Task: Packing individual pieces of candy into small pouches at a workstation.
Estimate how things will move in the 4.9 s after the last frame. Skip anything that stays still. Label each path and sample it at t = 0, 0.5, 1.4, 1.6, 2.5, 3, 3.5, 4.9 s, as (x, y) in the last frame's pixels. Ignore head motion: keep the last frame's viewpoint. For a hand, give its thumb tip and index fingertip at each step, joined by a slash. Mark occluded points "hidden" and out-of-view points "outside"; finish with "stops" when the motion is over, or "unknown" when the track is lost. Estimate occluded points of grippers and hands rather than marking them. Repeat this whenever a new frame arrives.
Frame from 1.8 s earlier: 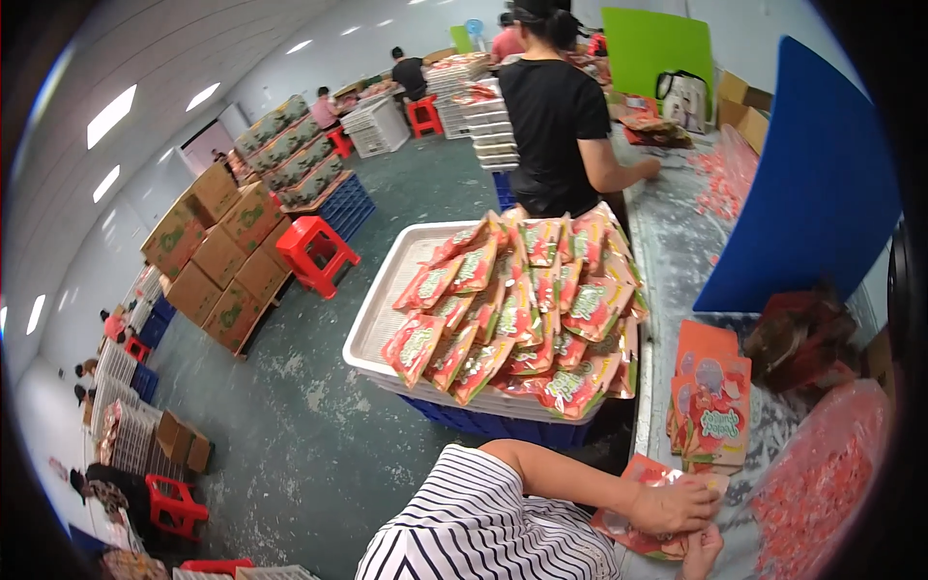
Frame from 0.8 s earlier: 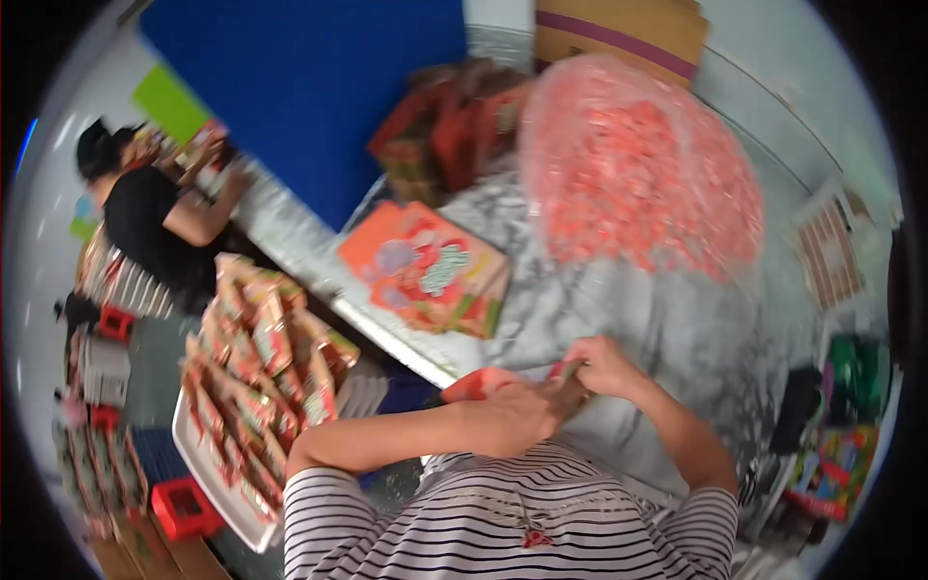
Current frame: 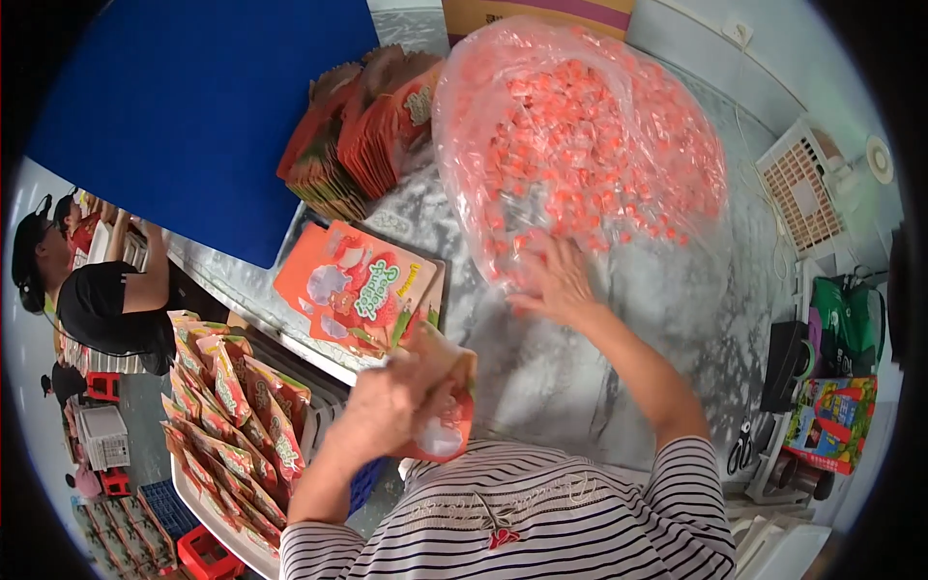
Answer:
red Peeled Fudge candy pouch: (435, 394) (450, 420) (442, 423) (444, 424) (448, 428) (463, 419) (465, 411) (411, 422)
handful of wrapped red candies: (534, 261) (595, 352) (595, 349) (594, 356) (601, 375) (610, 381) (522, 360) hidden
left hand: (439, 394)/(431, 375) (482, 430)/(484, 409) (465, 426)/(457, 410) (468, 428)/(460, 411) (460, 424)/(456, 404) (475, 421)/(466, 398) (513, 422)/(505, 407) (409, 418)/(395, 417)
right hand: (516, 295)/(521, 249) (643, 334)/(637, 320) (585, 344)/(594, 325) (577, 339)/(576, 324) (627, 348)/(640, 318) (592, 380)/(594, 368) (515, 352)/(518, 339) (534, 351)/(553, 305)

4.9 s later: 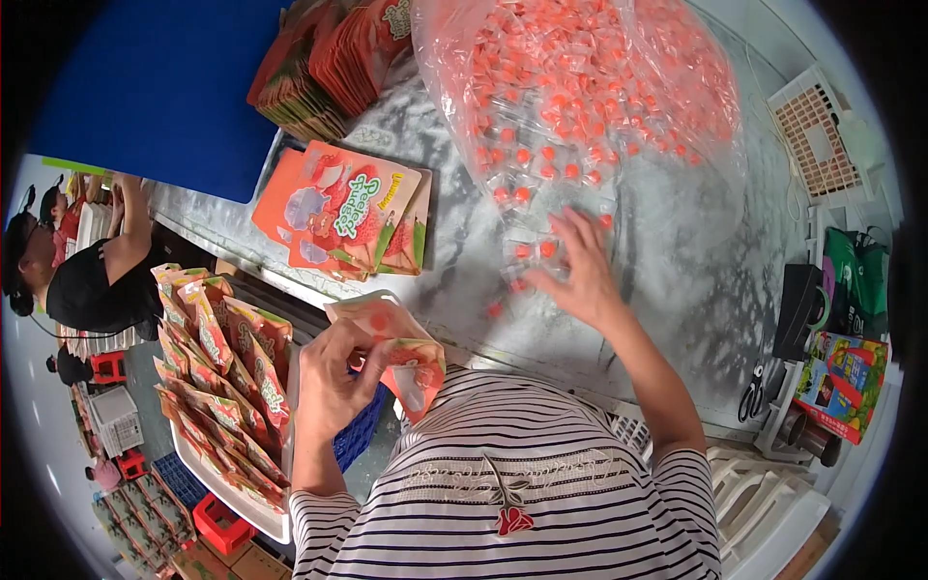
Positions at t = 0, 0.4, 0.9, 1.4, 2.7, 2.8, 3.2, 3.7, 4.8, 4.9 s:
red Peeled Fudge candy pouch: (394, 352) (427, 332) (482, 320) (456, 324) (470, 325) (468, 325) (435, 339) (471, 325) (440, 337) (438, 336)
handful of wrapped red candies: (531, 265) (533, 302) (570, 254) (501, 293) hidden hidden hidden hidden hidden hidden
handful of wrapped red candies: hidden hidden hidden (507, 193) (556, 256) (551, 252) (533, 275) (557, 237) (433, 232) (440, 233)
left hand: (392, 348)/(377, 348) (426, 337)/(411, 333) (509, 328)/(505, 314) (507, 329)/(498, 317) (478, 332)/(462, 326) (477, 330)/(461, 324) (500, 327)/(486, 313) (540, 324)/(531, 306) (471, 363)/(456, 355) (467, 362)/(452, 354)
right hand: (533, 270)/(553, 218) (514, 317)/(511, 296) (597, 200)/(567, 207) (518, 324)/(520, 276) (565, 239)/(580, 204) (549, 251)/(560, 207) (520, 296)/(527, 257) (554, 201)/(551, 210) (466, 267)/(454, 251) (463, 254)/(453, 236)

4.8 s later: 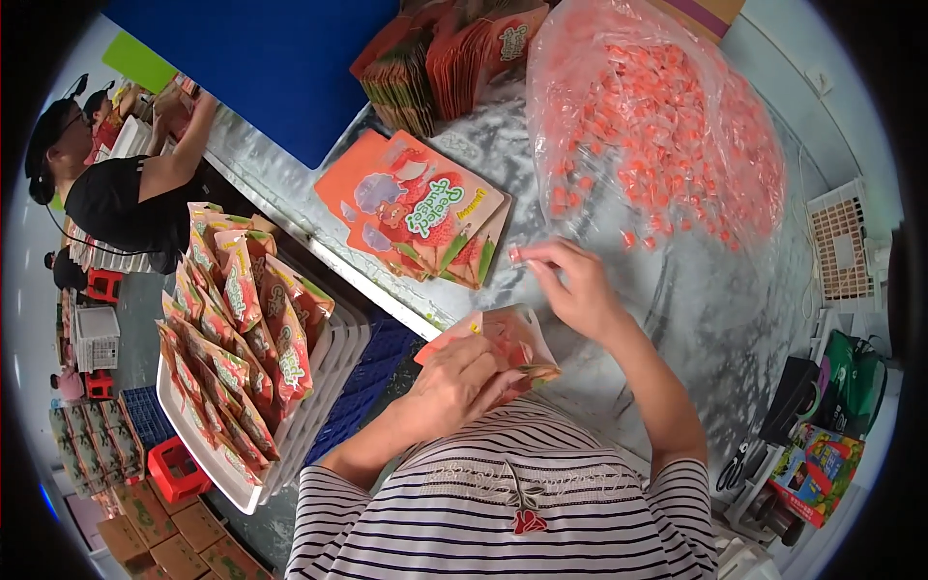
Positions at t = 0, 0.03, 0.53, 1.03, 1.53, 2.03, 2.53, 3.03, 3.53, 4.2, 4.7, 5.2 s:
red Peeled Fudge candy pouch: (493, 351) (493, 350) (496, 341) (497, 331) (519, 375) (543, 384) (548, 353) (539, 346) (531, 349) (544, 349) (532, 261) (210, 381)
handful of wrapped red candies: (522, 255) (522, 257) (569, 287) hidden hidden hidden hidden hidden hidden hidden hidden hidden
left hand: (515, 381)/(505, 371) (513, 380)/(502, 369) (544, 358)/(523, 352) (560, 353)/(541, 348) (530, 356)/(555, 339) (559, 376)/(578, 354) (514, 320)/(537, 329) (493, 297)/(519, 309) (518, 321)/(521, 314) (512, 303)/(519, 324) (560, 357)/(521, 280) (227, 381)/(164, 372)
right hand: (527, 293)/(519, 276) (523, 280)/(518, 262) (577, 286)/(572, 266) (560, 347)/(550, 341) (564, 404)/(544, 378) (566, 432)/(572, 406) (585, 350)/(596, 340) (588, 329)/(583, 313) (577, 329)/(568, 313) (577, 327)/(567, 312) (564, 306)/(551, 295) (391, 422)/(359, 403)

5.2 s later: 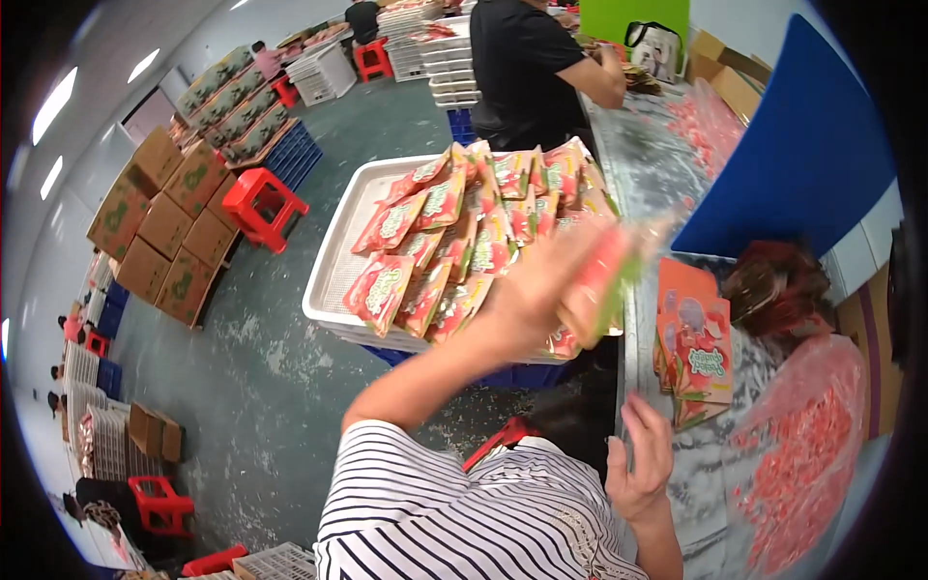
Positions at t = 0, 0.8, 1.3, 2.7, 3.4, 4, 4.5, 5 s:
red Peeled Fudge candy pouch: (702, 352) (702, 352) (712, 379) (662, 453) (645, 462) (667, 474) (666, 468) (664, 460)
left hand: (587, 286)/(603, 225) (670, 372)/(697, 350) (688, 411)/(698, 410) (636, 500)/(666, 504) (644, 493)/(656, 493) (659, 496)/(669, 493) (661, 493)/(668, 490) (665, 485)/(671, 476)
right hand: (619, 438)/(629, 409) (643, 516)/(643, 510) (677, 501)/(691, 497) (660, 498)/(665, 498) (647, 499)/(655, 492) (732, 487)/(741, 484) (708, 488)/(737, 488) (802, 417)/(827, 411)

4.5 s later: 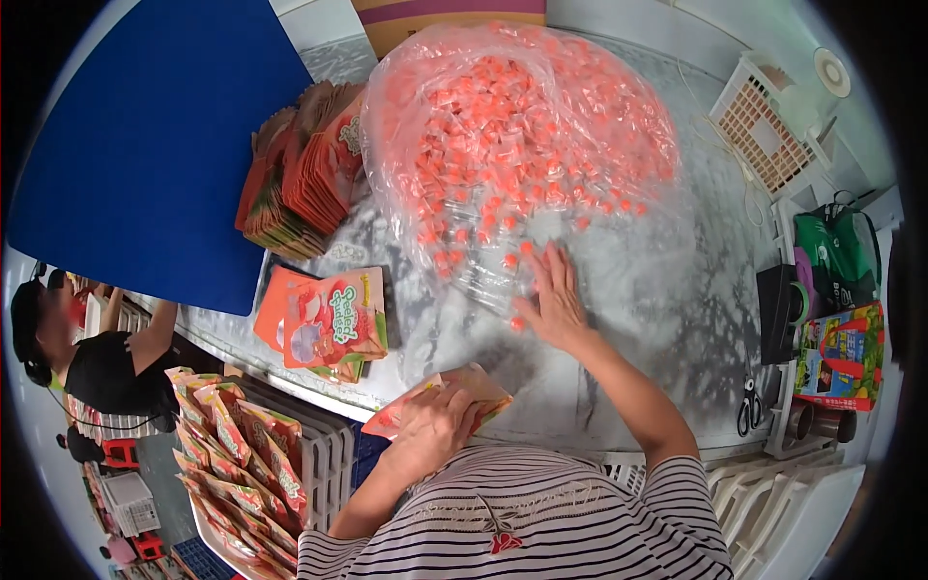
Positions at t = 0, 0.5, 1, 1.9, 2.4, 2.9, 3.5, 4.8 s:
red Peeled Fudge candy pouch: (442, 405) (434, 403) (429, 400) (448, 415) (452, 422) (440, 437) stops
handful of wrapped red candies: hidden hidden hidden (544, 346) (533, 354) (488, 369) (535, 389) (531, 400)
left hand: (474, 411)/(471, 405) (466, 403)/(459, 393) (464, 398)/(456, 391) (473, 422)/(468, 416) (470, 431)/(466, 422) (447, 443)/(443, 435) stops
right hand: (519, 295)/(532, 250) (473, 138)/(481, 92) (479, 174)/(489, 139) (569, 293)/(580, 251) (536, 364)/(537, 321) (469, 402)/(464, 362) (554, 390)/(554, 362) (574, 388)/(575, 361)

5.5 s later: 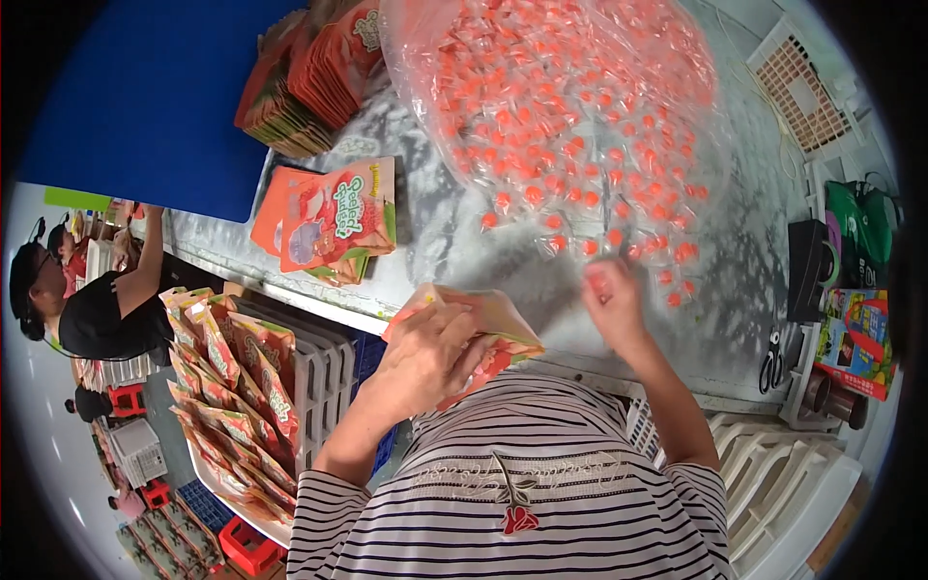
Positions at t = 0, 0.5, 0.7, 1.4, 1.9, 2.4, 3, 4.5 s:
red Peeled Fudge candy pouch: (467, 336) (462, 338) (461, 341) (468, 363) (477, 338) stops
handful of wrapped red candies: (600, 287) (509, 281) (495, 287) hidden hidden hidden hidden hidden
handful of wrapped red candies: hidden hidden hidden (678, 278) (668, 272) (610, 291) (605, 296) (600, 307)
left hand: (482, 341)/(474, 327) (508, 350)/(506, 336) (498, 341)/(500, 327) (505, 400)/(513, 388) (478, 338)/(469, 332) stops
right hand: (578, 284)/(580, 269) (505, 283)/(503, 260) (515, 309)/(505, 284) (504, 424)/(484, 410) (632, 284)/(663, 246) (622, 265)/(617, 240) (611, 298)/(620, 271) (588, 323)/(633, 271)

